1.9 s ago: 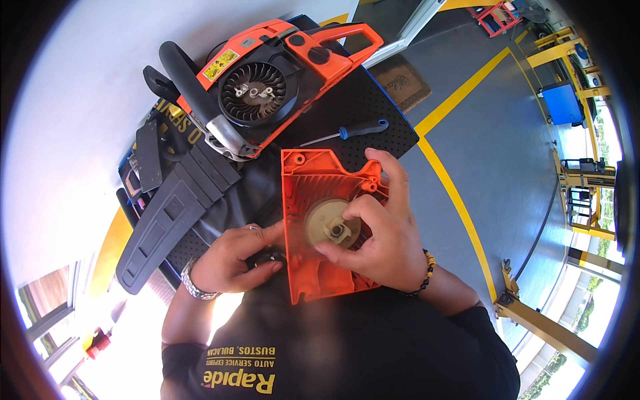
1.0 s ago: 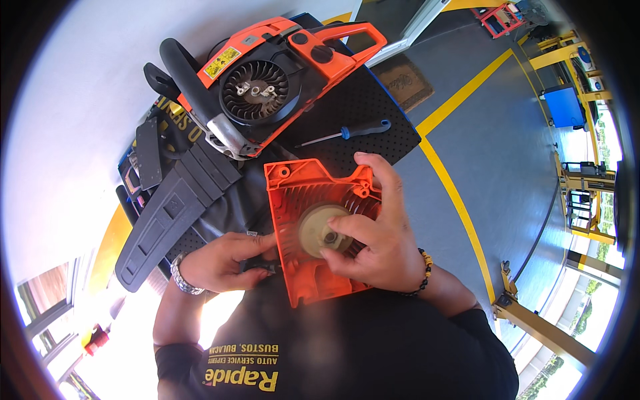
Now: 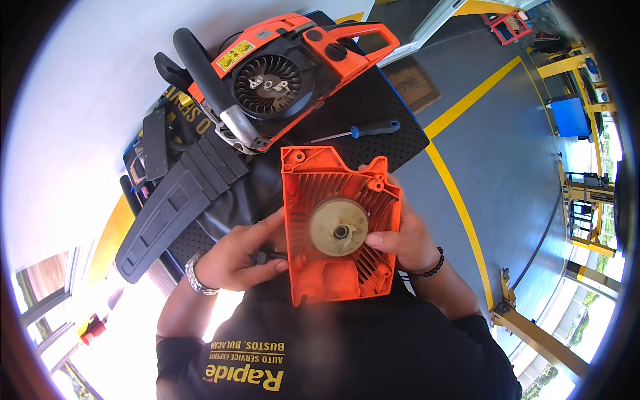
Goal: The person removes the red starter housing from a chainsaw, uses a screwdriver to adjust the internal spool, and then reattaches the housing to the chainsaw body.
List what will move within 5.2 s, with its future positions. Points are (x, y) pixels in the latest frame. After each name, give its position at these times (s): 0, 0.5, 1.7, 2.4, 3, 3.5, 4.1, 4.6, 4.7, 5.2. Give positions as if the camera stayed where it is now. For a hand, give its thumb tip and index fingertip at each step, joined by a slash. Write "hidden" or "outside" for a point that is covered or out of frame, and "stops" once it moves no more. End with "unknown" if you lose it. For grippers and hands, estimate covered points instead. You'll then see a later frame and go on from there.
orange starter housing: (338, 225) (340, 212) (393, 179) (374, 163) (414, 61) (361, 3) (273, 82) stops
black starter cord handle: (266, 257) (225, 242) (257, 212) (293, 212) (344, 109) (301, 59) (255, 15) (256, 19) (258, 18) (235, 29)
left hand: (278, 263)/(291, 209) (216, 257)/(222, 211) (265, 218)/(262, 178) (287, 235)/(276, 190) (278, 222)/(277, 197) (248, 218)/(242, 199) (233, 211)/(226, 193) (240, 209)/(231, 191) (244, 203)/(231, 184) (259, 142)/(230, 112)
right hand: (374, 238)/(364, 170) (377, 235)/(367, 175) (447, 161)/(360, 150) (447, 147)/(329, 139) (453, 64)/(370, 32) (405, 55)/outside (331, 98)/(245, 77) (335, 105)/(250, 79) (329, 107)/(254, 81) (280, 48)/(262, 31)

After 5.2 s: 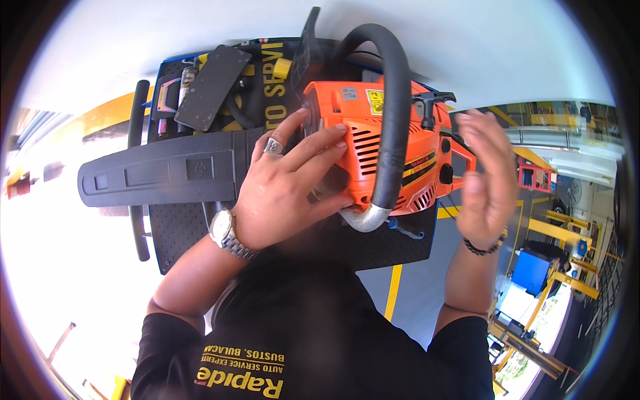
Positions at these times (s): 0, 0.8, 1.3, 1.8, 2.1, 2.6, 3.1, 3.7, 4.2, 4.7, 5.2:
orange starter housing: (398, 168) (418, 172) (365, 143) (332, 162) (342, 201) (351, 224) (360, 240) (408, 143) (409, 137) (396, 217) (396, 217)
orange chainsaw with black bar cover: (375, 148) (406, 157) (381, 142) (342, 140) (345, 171) (357, 185) (367, 204) (386, 126) (384, 123) (377, 201) (375, 151)
blue-handled screwdriver: (394, 224) (394, 224) (484, 200) (417, 99) hidden hidden hidden hidden hidden hidden hidden
black starter cord handle: (433, 100) (452, 112) (410, 87) (364, 113) (378, 175) (392, 218) (396, 243) (444, 107) (447, 102) (456, 181) hidden
left hand: (339, 196)/(341, 149) (392, 204)/(420, 173) (385, 170)/(366, 85) (366, 231)/(318, 207) (348, 246)/(294, 261) (340, 253)/(267, 268) (339, 254)/(297, 252) (402, 203)/(363, 152) (186, 250)/(176, 247) (175, 259)/(173, 248) (169, 259)/(166, 256)
right hand: (451, 171)/(448, 132) (439, 204)/(443, 193) (468, 207)/(472, 193) (421, 108)/(418, 93) (441, 141)/(432, 123) (443, 215)/(443, 189) (414, 266)/(466, 225) (436, 159)/(449, 101) (464, 153)/(463, 121) (400, 314)/(398, 295) (416, 120)/(427, 97)

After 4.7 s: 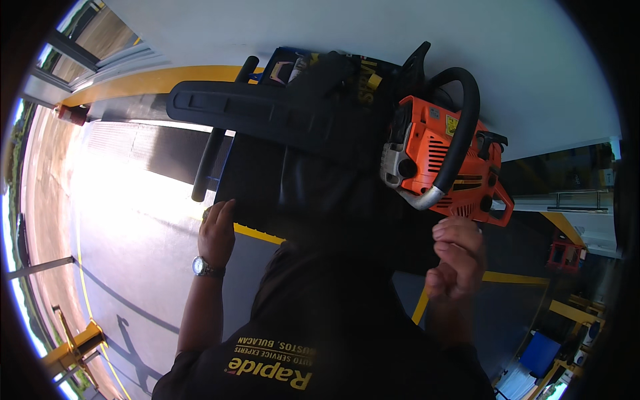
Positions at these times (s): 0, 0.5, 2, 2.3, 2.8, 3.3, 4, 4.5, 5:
orange starter housing: (456, 172) (456, 172) (439, 262) (433, 241) (446, 156) (462, 158) stops
orange chainsaw with black bar cover: (440, 152) (435, 150) (434, 216) (439, 201) (434, 145) (448, 145) stops
silver hex key: hidden hidden hidden (324, 103) (279, 195) (352, 242) (447, 268) (459, 265) (444, 268)
black starter cord handle: (491, 139) hidden (465, 273) (486, 244) (491, 124) (482, 117) stops
left hand: (228, 213)/(230, 201) (223, 209)/(222, 205) (324, 148)/(323, 141) (353, 85)/(344, 81) (283, 189)/(276, 189) (358, 263)/(358, 252) (370, 257)/(382, 236) (401, 270)/(418, 254) (386, 272)/(404, 258)
right hand: (448, 268)/(450, 243) (466, 112)/(474, 105) (377, 304)/(394, 295) (396, 280)/(411, 271) (459, 101)/(445, 120) (355, 270)/(358, 248) (439, 267)/(434, 261) (440, 270)/(448, 260) (428, 274)/(433, 264)

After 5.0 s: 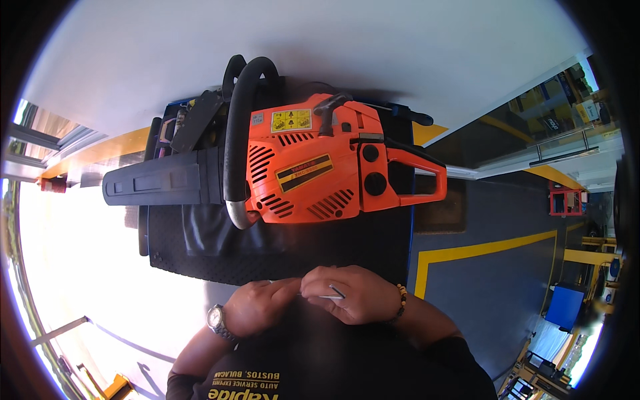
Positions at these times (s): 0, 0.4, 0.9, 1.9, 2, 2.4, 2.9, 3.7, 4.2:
silver hex key: (329, 295) (329, 301) (348, 286) (306, 225) (304, 222) (278, 202) (281, 193) (264, 206) (264, 196)
left hand: (284, 299)/(298, 284) (288, 290)/(285, 280) (294, 267)/(284, 262) (278, 203)/(241, 206) (282, 201)/(212, 205) (280, 202)/(210, 197) (261, 229)/(208, 189) (275, 208)/(227, 183) (274, 212)/(221, 180)
right hand: (311, 303)/(307, 295) (314, 305)/(308, 297) (330, 289)/(314, 280) (291, 232)/(278, 218) (287, 229)/(276, 215) (266, 218)/(267, 207) (263, 208)/(275, 197) (258, 225)/(236, 202) (246, 217)/(259, 202)

